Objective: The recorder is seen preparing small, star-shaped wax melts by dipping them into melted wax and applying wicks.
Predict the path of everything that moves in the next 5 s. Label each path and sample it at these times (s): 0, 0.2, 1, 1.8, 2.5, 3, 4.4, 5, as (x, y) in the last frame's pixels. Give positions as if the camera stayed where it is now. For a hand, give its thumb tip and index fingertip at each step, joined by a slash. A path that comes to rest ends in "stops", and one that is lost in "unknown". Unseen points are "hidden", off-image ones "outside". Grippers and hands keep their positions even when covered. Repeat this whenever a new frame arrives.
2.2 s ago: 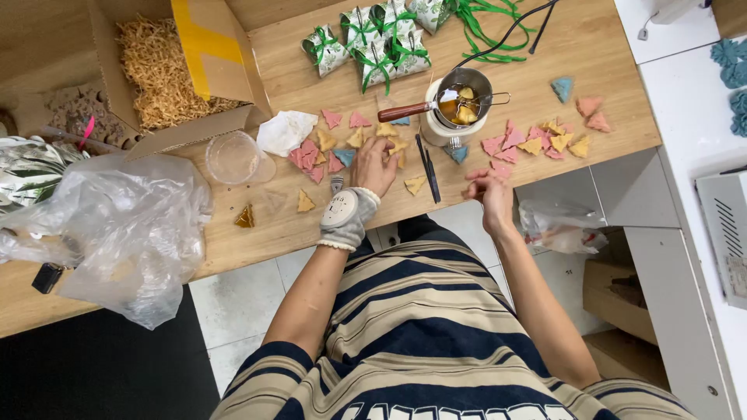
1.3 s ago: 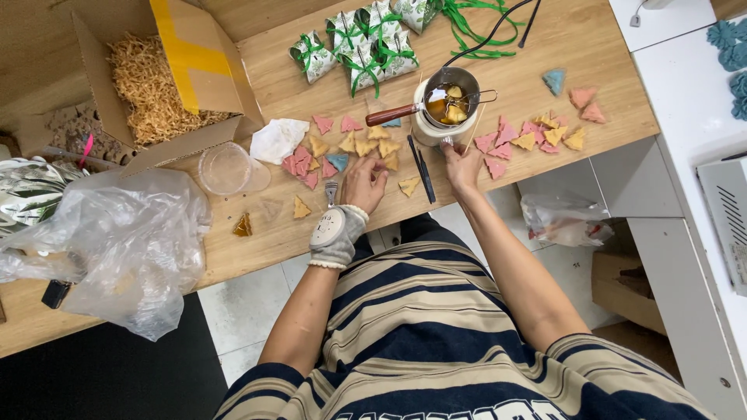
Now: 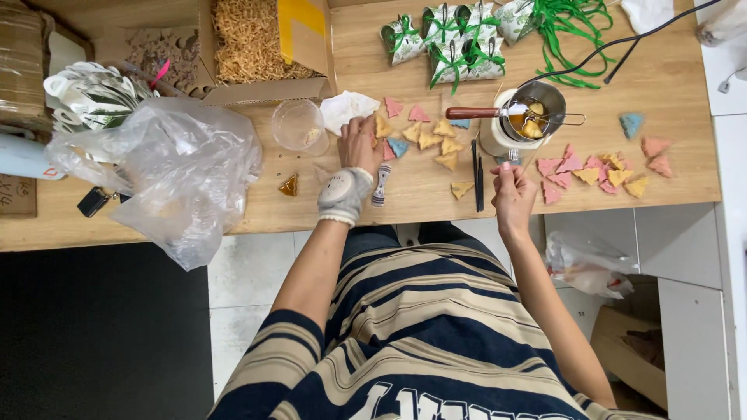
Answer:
wooden skewer: (531, 159) (527, 152) (378, 102) (456, 144) (480, 175) (524, 165) (522, 188) (559, 152)
clear plastic cup: (300, 127) (300, 127) (300, 127) (397, 157) (425, 186) (425, 186) hidden hidden
yellow wax triangle in clear mold: hidden hidden (246, 115) (395, 149) (421, 168) (433, 159) (438, 165) (443, 168)
left hand: (381, 142)/(371, 118) (377, 139)/(378, 108) (248, 124)/(230, 108) (388, 163)/(380, 135) (427, 186)/(415, 145) (436, 184)/(423, 138) (445, 187)/(444, 135) (448, 191)/(450, 140)
right hand: (506, 164)/(494, 174) (503, 164)/(488, 177) (366, 116)/(356, 114) (437, 143)/(421, 139) (468, 165)/(458, 161) (485, 163)/(479, 152) (461, 162)/(461, 158) (482, 151)/(480, 149)

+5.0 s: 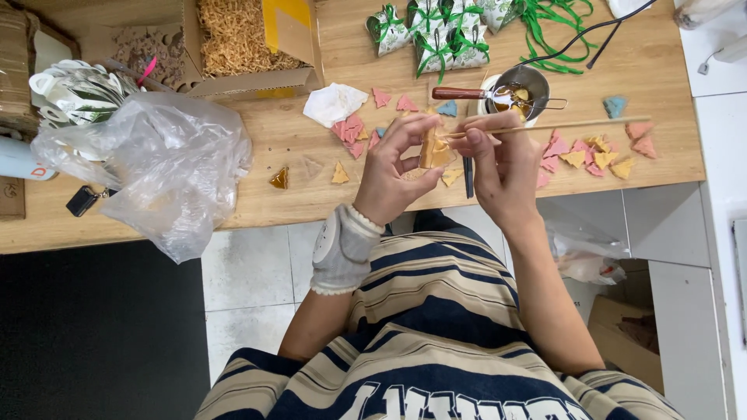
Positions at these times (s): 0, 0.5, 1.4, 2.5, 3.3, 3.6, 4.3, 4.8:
wooden skewer: (549, 126) (526, 158) (521, 167) (533, 177) (544, 151) (540, 160) (529, 167) (534, 163)
right hand: (473, 128)/(471, 128) (457, 138)/(457, 131) (453, 135)/(452, 125) (455, 148)/(454, 140) (461, 139)/(458, 135) (461, 139)/(459, 135) (453, 144)/(452, 140) (460, 141)/(458, 135)

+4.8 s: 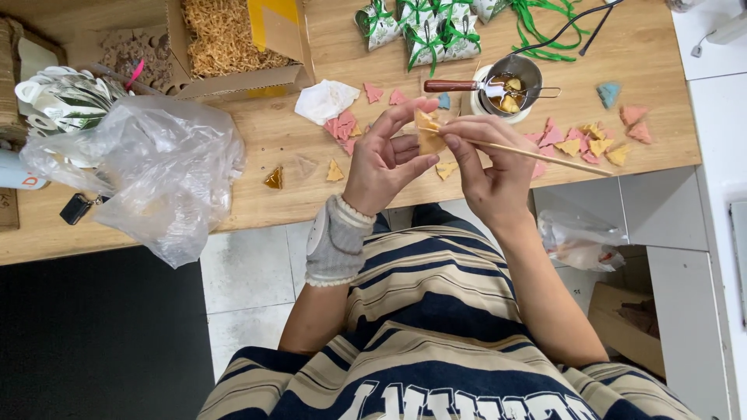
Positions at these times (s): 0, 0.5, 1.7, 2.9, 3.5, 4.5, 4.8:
wooden skewer: (525, 153) (524, 151) (530, 146) (507, 102) (525, 106) (538, 103) (519, 109)
left hand: (435, 161)/(425, 101) (432, 162)/(424, 101) (435, 163)/(428, 98) (430, 155)/(415, 86) (432, 156)/(422, 92) (437, 162)/(433, 94) (438, 160)/(434, 96)
right hand: (450, 133)/(448, 128) (440, 146)/(443, 141) (449, 144)/(449, 142) (446, 122)/(445, 122) (444, 138)/(444, 134) (460, 130)/(456, 131) (458, 131)/(456, 133)

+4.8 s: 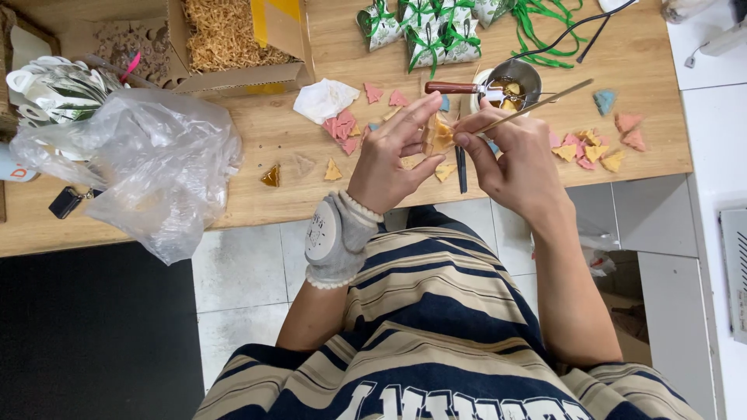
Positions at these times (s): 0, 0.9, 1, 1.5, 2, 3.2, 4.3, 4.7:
wooden skewer: (525, 110) (519, 133) (518, 137) (549, 125) (550, 133) (558, 126) (528, 149) (544, 130)
left hand: (442, 159)/(440, 95) (442, 145)/(432, 88) (443, 144)/(431, 89) (445, 139)/(429, 86) (446, 141)/(421, 92) (450, 143)/(418, 99) stops
right hand: (463, 130)/(461, 132) (467, 123)/(466, 122) (466, 124)/(463, 124) (479, 113)/(472, 114) (483, 116)/(475, 114) (478, 115)/(471, 114) (467, 118)/(465, 114) (474, 115)/(467, 112)

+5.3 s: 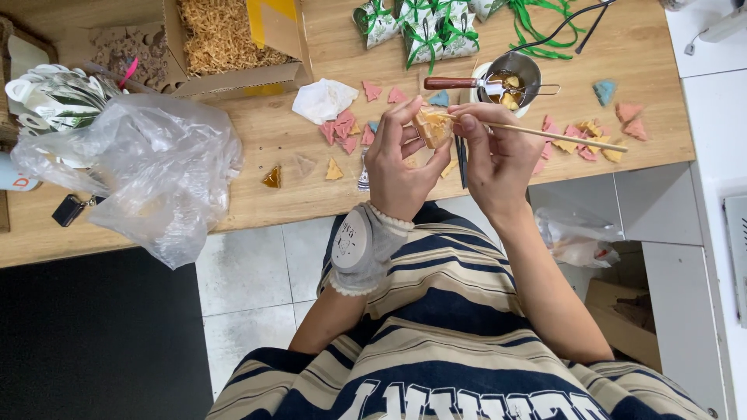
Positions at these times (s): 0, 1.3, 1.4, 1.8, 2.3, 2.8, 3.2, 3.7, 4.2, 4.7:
wooden skewer: (537, 132) (491, 159) (478, 170) (484, 152) stops
yellow wax triangle in clear mold: (433, 126) hidden hidden (391, 136) (408, 145) (401, 143) (408, 151) (406, 151) (408, 151) (402, 145)
flat metal wick holder: (363, 174) hidden hidden hidden hidden (368, 236) (445, 142) (455, 135) (440, 147) (437, 181)
left hand: (448, 141)/(419, 98) (419, 164)/(423, 122) (421, 167)/(422, 128) (417, 149)/(404, 115) (418, 162)/(406, 119) (409, 157)/(406, 120) (420, 165)/(414, 129) (417, 169)/(408, 134) (423, 167)/(414, 134) (416, 159)/(399, 129)
right hand: (468, 117)/(461, 112) (497, 185)/(499, 184) (491, 187)/(494, 186) (467, 177)/(478, 179) (355, 225)/(348, 205) (386, 237)/(379, 228) (479, 139)/(475, 131) (472, 125)/(462, 111) (459, 133)/(452, 111) (463, 161)/(462, 156)

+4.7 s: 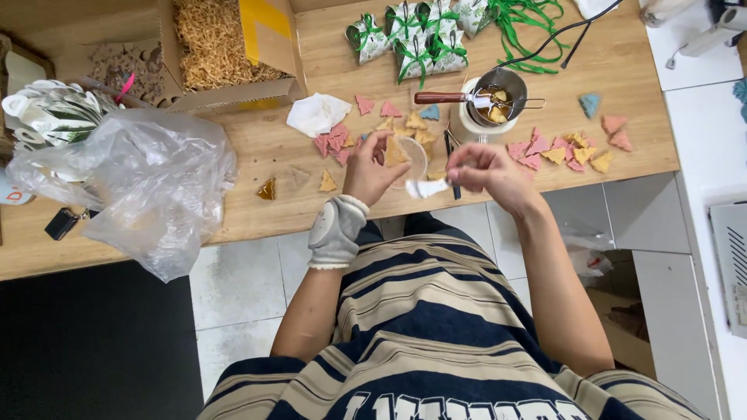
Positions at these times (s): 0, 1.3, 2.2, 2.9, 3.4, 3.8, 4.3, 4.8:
yellow wax triangle in clear mold: (394, 152) (396, 147) (417, 145) (409, 147) (400, 160) (406, 150) (409, 150) (414, 162)
flat metal wick holder: (428, 187) (389, 198) stops
left hand: (408, 166)/(392, 136) (385, 143)/(388, 136) (416, 151)/(411, 134) (400, 139)/(394, 120) (389, 145)/(388, 138) (396, 139)/(392, 138) (394, 141)/(389, 136) (404, 146)/(410, 146)
right hand: (453, 167)/(452, 162) (425, 172)/(422, 171) (428, 147)/(426, 139) (419, 151)/(411, 146) (413, 163)/(409, 155) (408, 156)/(403, 151) (415, 153)/(424, 127) (419, 161)/(421, 152)

